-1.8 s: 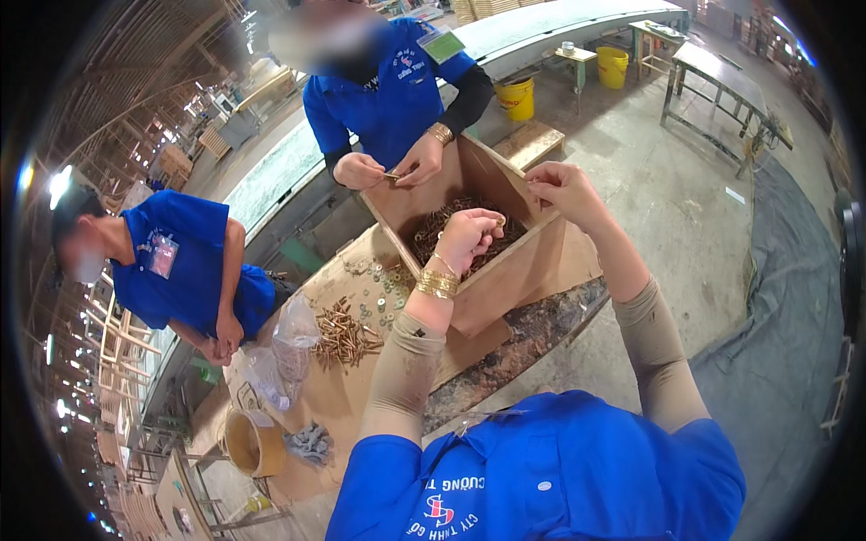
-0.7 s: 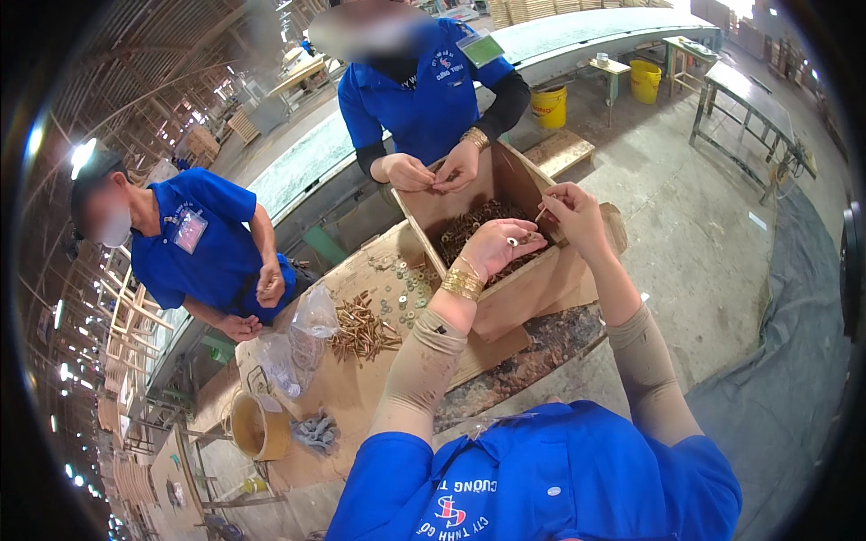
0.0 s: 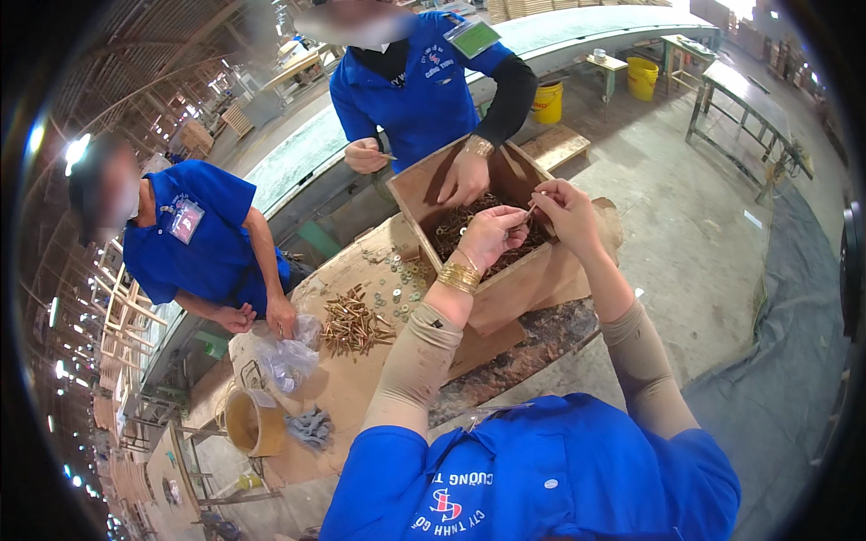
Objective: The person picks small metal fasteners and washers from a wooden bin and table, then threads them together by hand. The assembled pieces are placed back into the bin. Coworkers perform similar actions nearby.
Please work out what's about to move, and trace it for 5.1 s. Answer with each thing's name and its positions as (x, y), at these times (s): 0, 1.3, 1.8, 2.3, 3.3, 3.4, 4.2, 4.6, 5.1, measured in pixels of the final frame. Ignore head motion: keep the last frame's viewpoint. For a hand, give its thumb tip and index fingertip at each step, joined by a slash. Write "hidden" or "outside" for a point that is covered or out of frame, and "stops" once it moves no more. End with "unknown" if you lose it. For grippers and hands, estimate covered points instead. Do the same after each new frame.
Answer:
handful of metal washers: (522, 219) (509, 235) (511, 236) (519, 232) (438, 409) (436, 411) (381, 436) (391, 424) (392, 430)
left hand: (522, 212)/(524, 213) (520, 221)/(527, 217) (524, 220)/(532, 216) (525, 219)/(530, 215) (432, 396)/(436, 392) (431, 395)/(435, 391) (378, 421)/(380, 414) (390, 411)/(393, 403) (389, 414)/(394, 409)
right hand: (538, 196)/(539, 192) (533, 221)/(533, 219) (531, 217)/(537, 217) (532, 217)/(534, 215) (419, 283)/(416, 279) (404, 297)/(401, 293) (392, 315)/(397, 305) (418, 274)/(417, 276) (421, 297)/(431, 292)

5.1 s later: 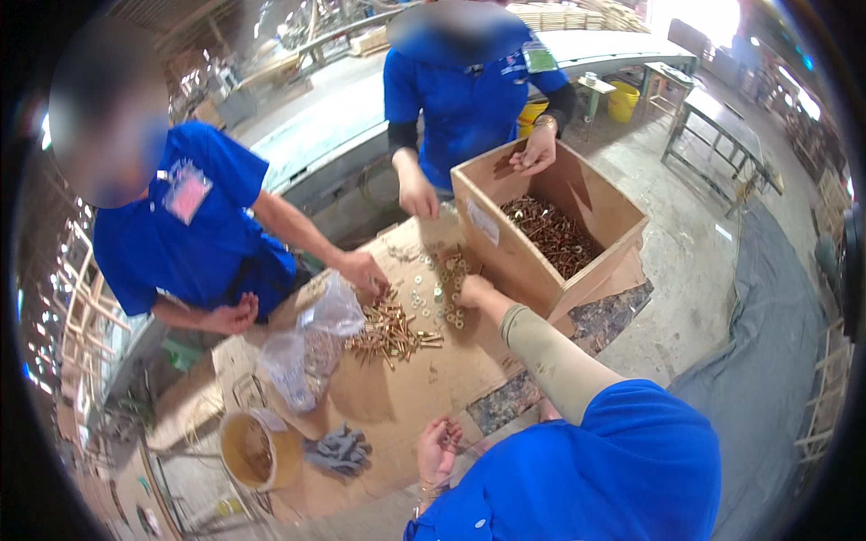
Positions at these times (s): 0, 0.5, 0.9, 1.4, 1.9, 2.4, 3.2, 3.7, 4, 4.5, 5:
handful of metal washers: (445, 441) (462, 391) (479, 383) (500, 373) (543, 317) (621, 227) (611, 232) (608, 223) (596, 226) (585, 225) (581, 232)
small bunch of brass-colored bolts: hidden hidden hidden hidden (614, 306) (661, 220) (626, 219) (652, 207) (653, 214) (649, 217) (619, 215)
left hand: (441, 423)/(446, 417) (451, 372)/(465, 370) (494, 348)/(505, 345) (504, 353)/(507, 352) (545, 298)/(555, 289) (620, 230)/(623, 221) (613, 227)/(620, 225) (606, 221)/(610, 220) (595, 225)/(599, 224) (590, 222)/(589, 229) (591, 220)/(597, 222)
right hand: (459, 297)/(467, 292) (460, 347)/(463, 347) (506, 359)/(504, 355) (544, 351)/(537, 347) (611, 315)/(606, 307) (675, 215)/(674, 207) (628, 223)/(627, 215) (651, 216)/(649, 205) (650, 222)/(647, 213) (644, 222)/(640, 212) (624, 207)/(622, 196)

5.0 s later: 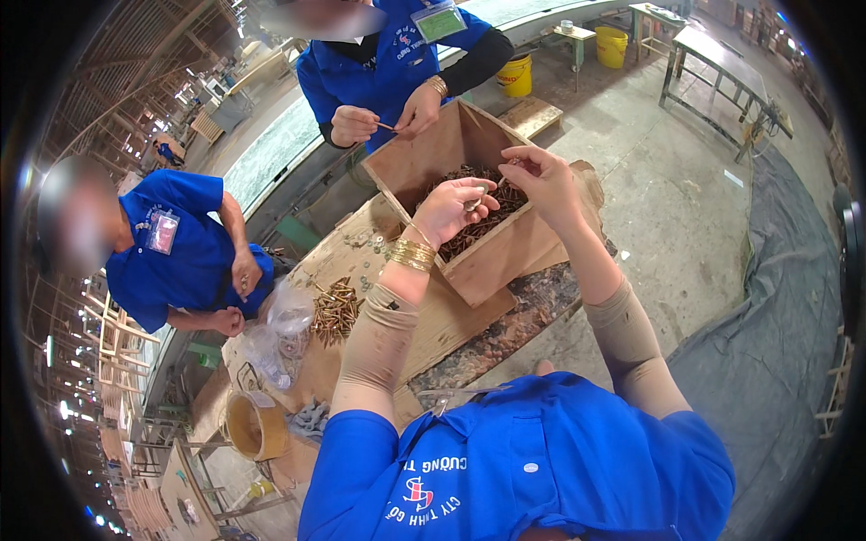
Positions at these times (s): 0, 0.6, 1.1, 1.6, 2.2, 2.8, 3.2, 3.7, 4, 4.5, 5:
handful of metal washers: (472, 203) (479, 205) (484, 198) (477, 203) (448, 379) (395, 415) (388, 414) (387, 421) (386, 423) (390, 416) (418, 366)
handful of brass-colored bolts: hidden hidden hidden hidden hidden (370, 317) (378, 310) (388, 299) (362, 302) (384, 333) (428, 324)
left hand: (480, 189)/(494, 188) (485, 189)/(497, 187) (488, 187)/(501, 182) (485, 189)/(494, 175) (446, 357)/(458, 351) (389, 399)/(392, 391) (384, 399)/(387, 391) (384, 405)/(387, 396) (382, 410)/(385, 401) (386, 403)/(389, 394) (424, 349)/(431, 342)
right hand: (507, 169)/(506, 156) (491, 179)/(492, 169) (513, 174)/(510, 172) (519, 169)/(518, 168) (423, 231)/(412, 228) (377, 316)/(373, 302) (386, 316)/(386, 310) (374, 288)/(375, 293) (358, 304)/(373, 296) (370, 325)/(376, 330) (429, 328)/(427, 324)

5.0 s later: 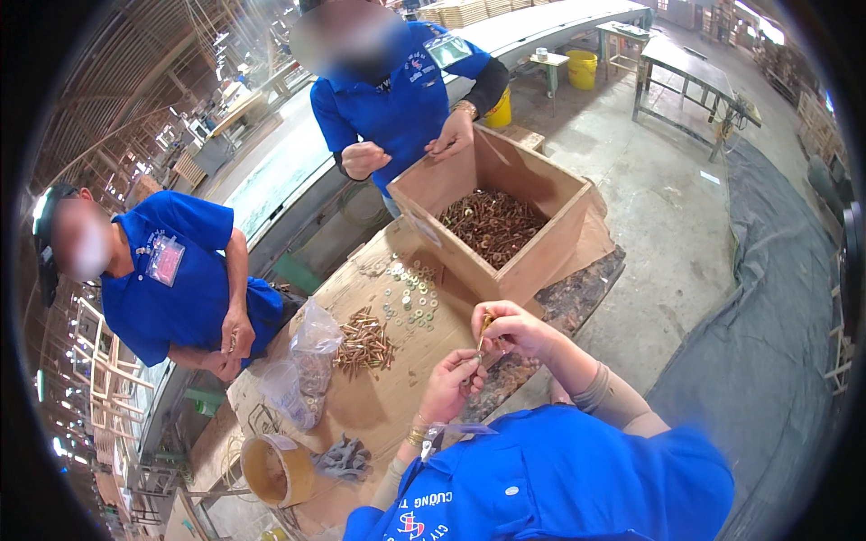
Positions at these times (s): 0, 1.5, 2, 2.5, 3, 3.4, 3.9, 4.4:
handful of metal washers: (468, 380) (537, 195) (538, 189) (519, 202) (523, 209) (521, 207) (529, 202) (524, 212)
handful of brass-colored bolts: (484, 331) (546, 171) (584, 170) (582, 182) (548, 186) (533, 187) (579, 264) (602, 310)
left hand: (473, 362)/(479, 354) (543, 184)/(546, 181) (533, 189)/(539, 184) (522, 191)/(527, 197) (533, 196)/(537, 194) (532, 194)/(540, 192) (524, 200)/(533, 199) (521, 209)/(529, 209)
right hand: (486, 335)/(483, 331) (547, 175)/(548, 173) (585, 152)/(575, 157) (591, 174)/(581, 176) (550, 176)/(550, 175) (535, 185)/(532, 183) (628, 183)/(626, 185) (610, 303)/(603, 299)

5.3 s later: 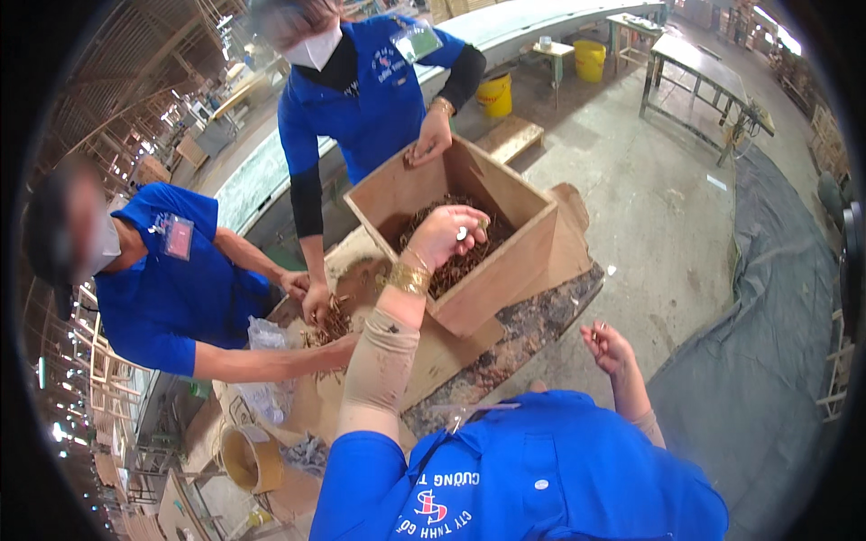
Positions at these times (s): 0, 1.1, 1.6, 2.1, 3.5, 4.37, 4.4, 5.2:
handful of metal washers: (464, 233) (551, 265) (537, 254) (494, 224) (464, 230) (514, 213) (513, 213) (498, 225)
handful of brass-colored bolts: (594, 334) (589, 255) (599, 253) (550, 198) (551, 195) (547, 196) (546, 196) (509, 213)
left hand: (475, 222)/(485, 221) (557, 255)/(564, 265) (547, 250)/(558, 249) (502, 210)/(513, 217) (471, 218)/(482, 217) (511, 207)/(519, 206) (510, 208)/(519, 206) (499, 213)/(508, 210)
right hand: (597, 326)/(594, 325) (595, 235)/(586, 229) (602, 244)/(595, 248) (540, 202)/(538, 201) (549, 170)/(536, 177) (536, 187)/(533, 196) (534, 188)/(531, 196) (505, 209)/(500, 204)

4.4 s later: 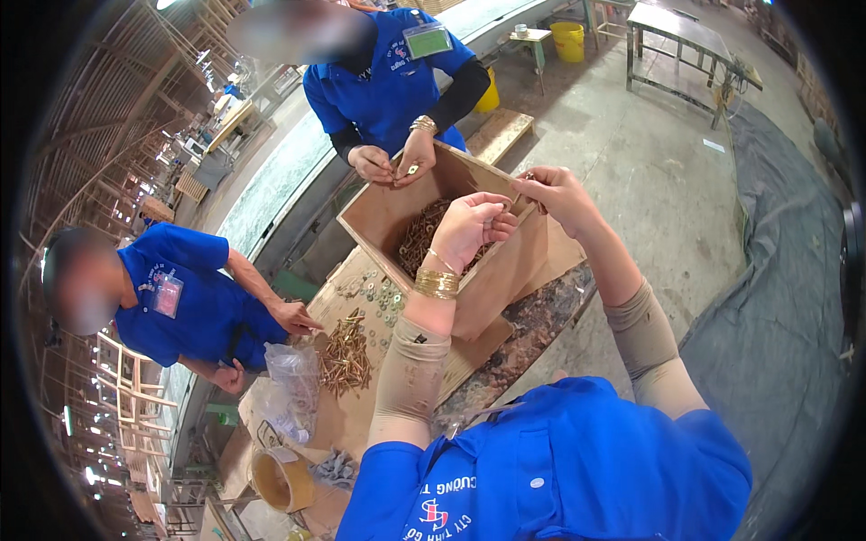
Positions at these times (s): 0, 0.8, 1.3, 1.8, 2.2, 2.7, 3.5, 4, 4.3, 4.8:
handful of metal washers: (502, 212) (489, 227) (477, 224) (556, 241) (565, 311) (558, 325) (463, 385) (445, 386) hidden hidden
handful of brass-colored bolts: (533, 191) (497, 213) (543, 203) (591, 261) (589, 325) (571, 315) (464, 371) (437, 382) (431, 385) (420, 390)
left hand: (498, 208)/(507, 204) (488, 214)/(498, 210) (478, 211)/(485, 208) (553, 236)/(564, 235) (562, 304)/(570, 303) (566, 320)/(574, 321) (461, 384)/(465, 378) (439, 382)/(446, 376) (439, 381)/(447, 374) (428, 391)/(435, 384)
right hand: (519, 184)/(519, 193) (493, 210)/(488, 205) (542, 198)/(533, 189) (594, 240)/(587, 237) (593, 322)/(590, 314) (572, 320)/(570, 315) (465, 373)/(461, 371) (436, 384)/(440, 378) (432, 385)/(438, 380) (418, 393)/(427, 386)

